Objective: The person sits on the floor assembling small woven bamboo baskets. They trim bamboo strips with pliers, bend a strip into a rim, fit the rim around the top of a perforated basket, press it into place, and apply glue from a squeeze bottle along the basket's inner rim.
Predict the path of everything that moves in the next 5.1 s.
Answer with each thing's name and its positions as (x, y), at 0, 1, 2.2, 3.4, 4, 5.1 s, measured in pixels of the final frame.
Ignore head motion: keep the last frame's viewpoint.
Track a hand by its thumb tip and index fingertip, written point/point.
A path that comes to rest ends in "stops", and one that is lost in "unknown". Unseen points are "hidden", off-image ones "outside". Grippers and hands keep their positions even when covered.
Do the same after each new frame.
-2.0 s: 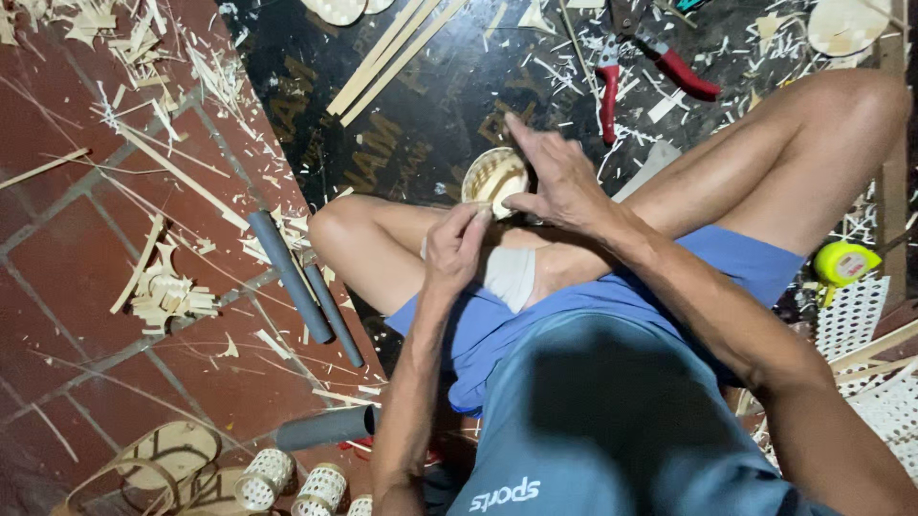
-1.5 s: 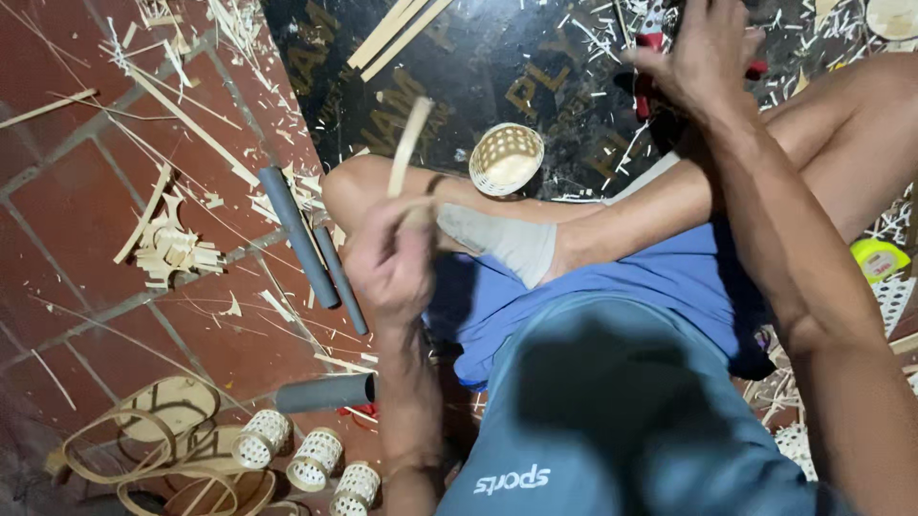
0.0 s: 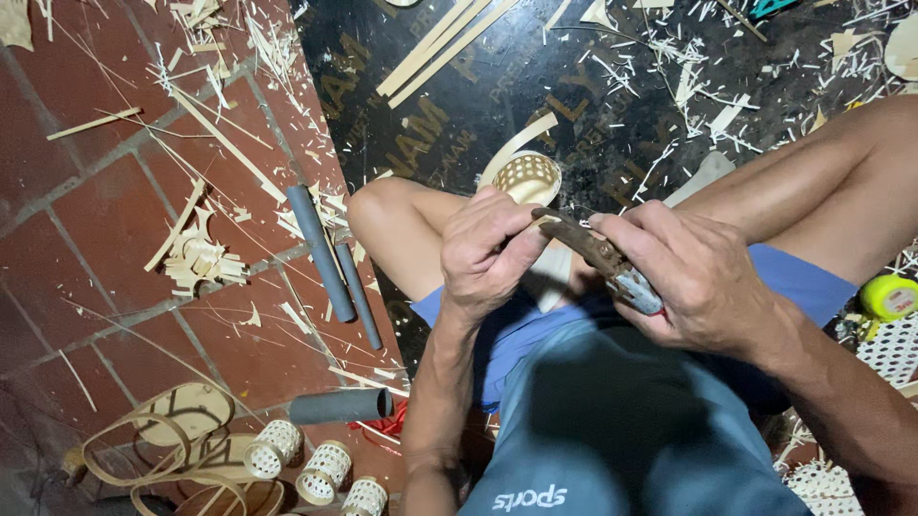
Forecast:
small perforated woven bamboo basket: (526, 181) (526, 181) (530, 178) (525, 183) (525, 183) (523, 245)
curved bamboo rim strip: (509, 148) (534, 190) (532, 195) (528, 209) (526, 205) (521, 252)
red-handled pliers: (610, 265) (655, 113) stops
left hand: (550, 228)/(543, 216) (412, 202)/(439, 205) (537, 233)/(537, 223) (519, 220)/(524, 213) (517, 222)/(528, 211) (506, 265)/(512, 247)
right hand: (619, 295)/(598, 219) (632, 141)/(608, 125) (585, 209)/(567, 196) (551, 216)/(542, 200) (551, 217)/(545, 204) (545, 265)/(542, 246)

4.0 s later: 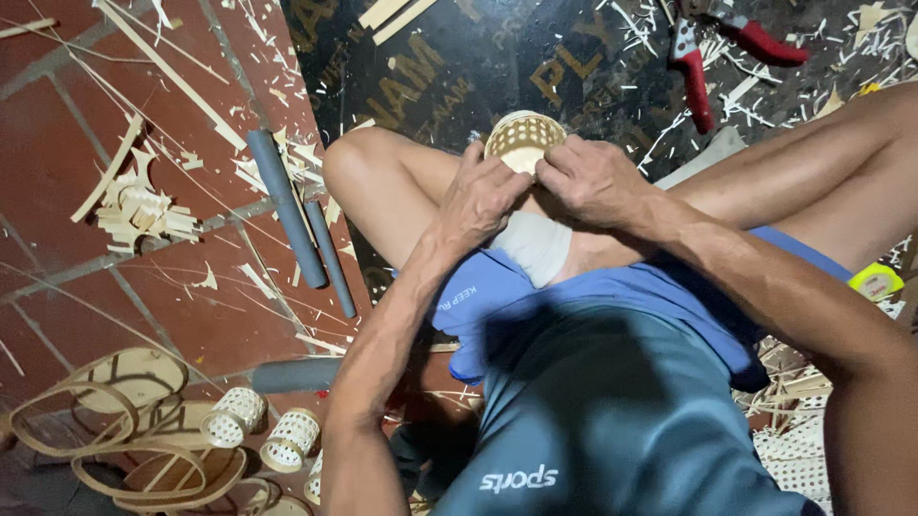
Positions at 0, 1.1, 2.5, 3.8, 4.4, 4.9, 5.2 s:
small perforated woven bamboo basket: (524, 146) (522, 214) (524, 213) (524, 220) (556, 256) (577, 306) (572, 270)
curved bamboo rim strip: (528, 172) (528, 225) (522, 229) (535, 247) (561, 287) (575, 325) (573, 303)
left hand: (517, 190)/(530, 178) (511, 239)/(521, 219) (511, 239)/(520, 210) (531, 257)/(533, 241) (544, 300)/(534, 277) (548, 329)/(549, 305) (542, 324)/(543, 300)
right hand: (554, 187)/(548, 171) (554, 241)/(551, 220) (544, 237)/(569, 219) (558, 260)/(545, 241) (595, 303)/(611, 289) (625, 355)/(635, 331) (624, 299)/(629, 291)

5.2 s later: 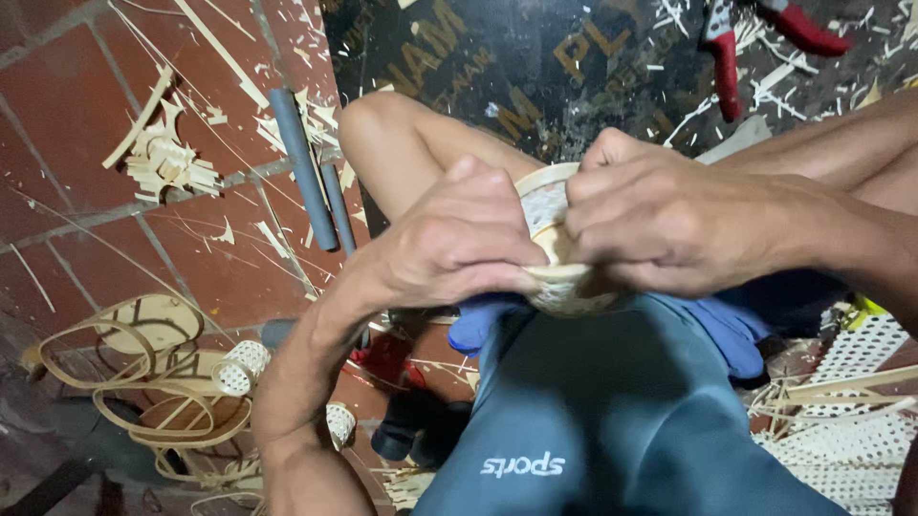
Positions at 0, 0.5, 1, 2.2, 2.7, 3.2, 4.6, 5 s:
small perforated woven bamboo basket: (562, 241) (557, 250) (523, 151) (500, 200) (499, 174) (515, 185) (466, 177) (456, 195)
left hand: (524, 289)/(528, 266) (521, 288)/(523, 267) (509, 181)/(475, 136) (506, 245)/(503, 230) (498, 178)/(491, 170) (494, 139)/(484, 127) (458, 185)/(438, 168) (439, 193)/(434, 179)
right hand: (608, 271)/(613, 263) (593, 288)/(573, 275) (559, 115)/(565, 115) (547, 228)/(547, 208) (513, 168)/(524, 156) (506, 139)/(510, 127) (490, 169)/(488, 149) (477, 194)/(472, 173)

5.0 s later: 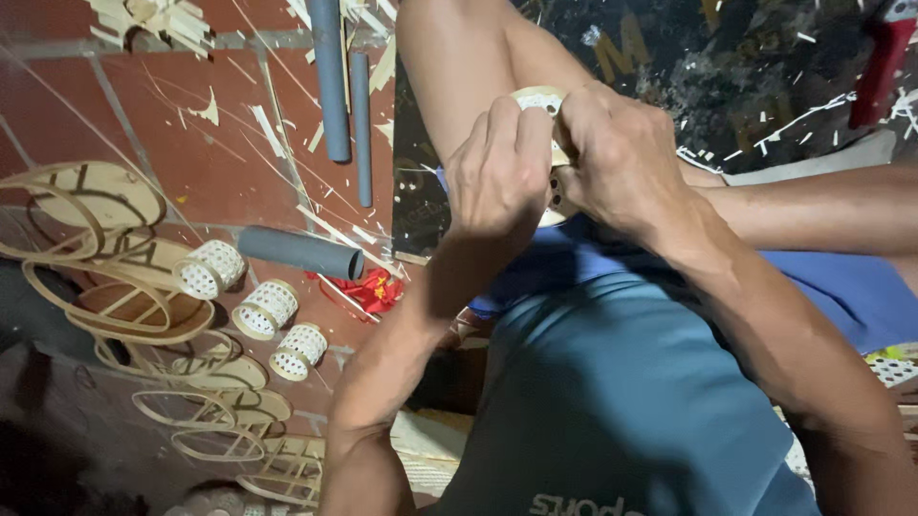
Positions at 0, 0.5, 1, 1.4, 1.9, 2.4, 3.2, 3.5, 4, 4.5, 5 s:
small perforated woven bamboo basket: (548, 155) (543, 155) (586, 162) (599, 186) (598, 159) (597, 169) (605, 148) (677, 141) (649, 220) (654, 279) (623, 274)
left hand: (531, 148)/(535, 130) (531, 134)/(529, 106) (565, 124)/(565, 100) (591, 150)/(578, 144) (553, 144)/(561, 92) (567, 145)/(575, 113) (588, 91)/(594, 70) (661, 104)/(694, 51) (640, 164)/(666, 137) (627, 239)/(665, 209) (612, 276)/(627, 259)
right hand: (564, 158)/(576, 132) (539, 133)/(564, 126) (610, 116)/(614, 107) (614, 147)/(637, 121) (661, 154)/(670, 99) (629, 134)/(626, 122) (663, 88)/(655, 83) (739, 122)/(740, 109) (687, 171)/(684, 156) (669, 233)/(682, 225) (648, 272)/(660, 262)

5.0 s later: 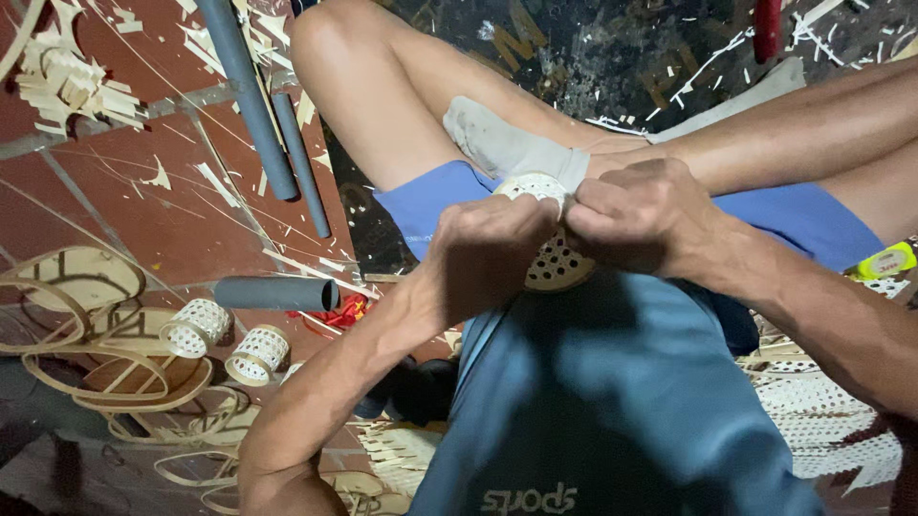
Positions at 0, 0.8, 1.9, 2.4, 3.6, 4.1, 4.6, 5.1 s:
small perforated woven bamboo basket: (548, 234) (534, 225) (543, 228) (575, 199) (559, 195) (570, 133) (595, 17) (594, 19)
left hand: (537, 238)/(542, 218) (504, 221)/(530, 196) (506, 195)/(518, 162) (552, 209)/(547, 180) (524, 238)/(510, 176) (528, 179)/(519, 123) (531, 28)/(527, 9) (547, 32)/(545, 5)
right hand: (576, 228)/(581, 214) (575, 225)/(538, 198) (580, 172)/(574, 164) (600, 184)/(603, 167) (615, 184)/(606, 176) (616, 143)/(615, 106) (665, 8)/(650, 2) (627, 25)/(643, 10)

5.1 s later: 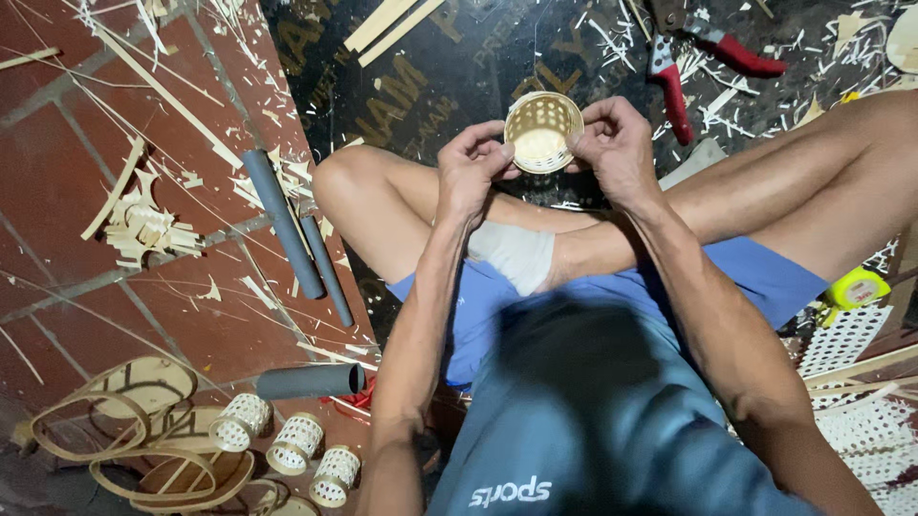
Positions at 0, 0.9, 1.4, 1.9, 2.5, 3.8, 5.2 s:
small perforated woven bamboo basket: (544, 133) (544, 134) (535, 137) (542, 149) (549, 156) (560, 157) (560, 158)
left hand: (509, 146)/(505, 127) (523, 157)/(510, 123) (494, 162)/(500, 135) (510, 182)/(510, 170) (544, 205)/(525, 211) (554, 126)/(554, 104) (534, 151)/(531, 129)
right hand: (568, 136)/(579, 123) (563, 144)/(577, 118) (587, 136)/(574, 114) (588, 132)/(577, 112) (567, 114)/(560, 104) outside (601, 109)/(567, 100)

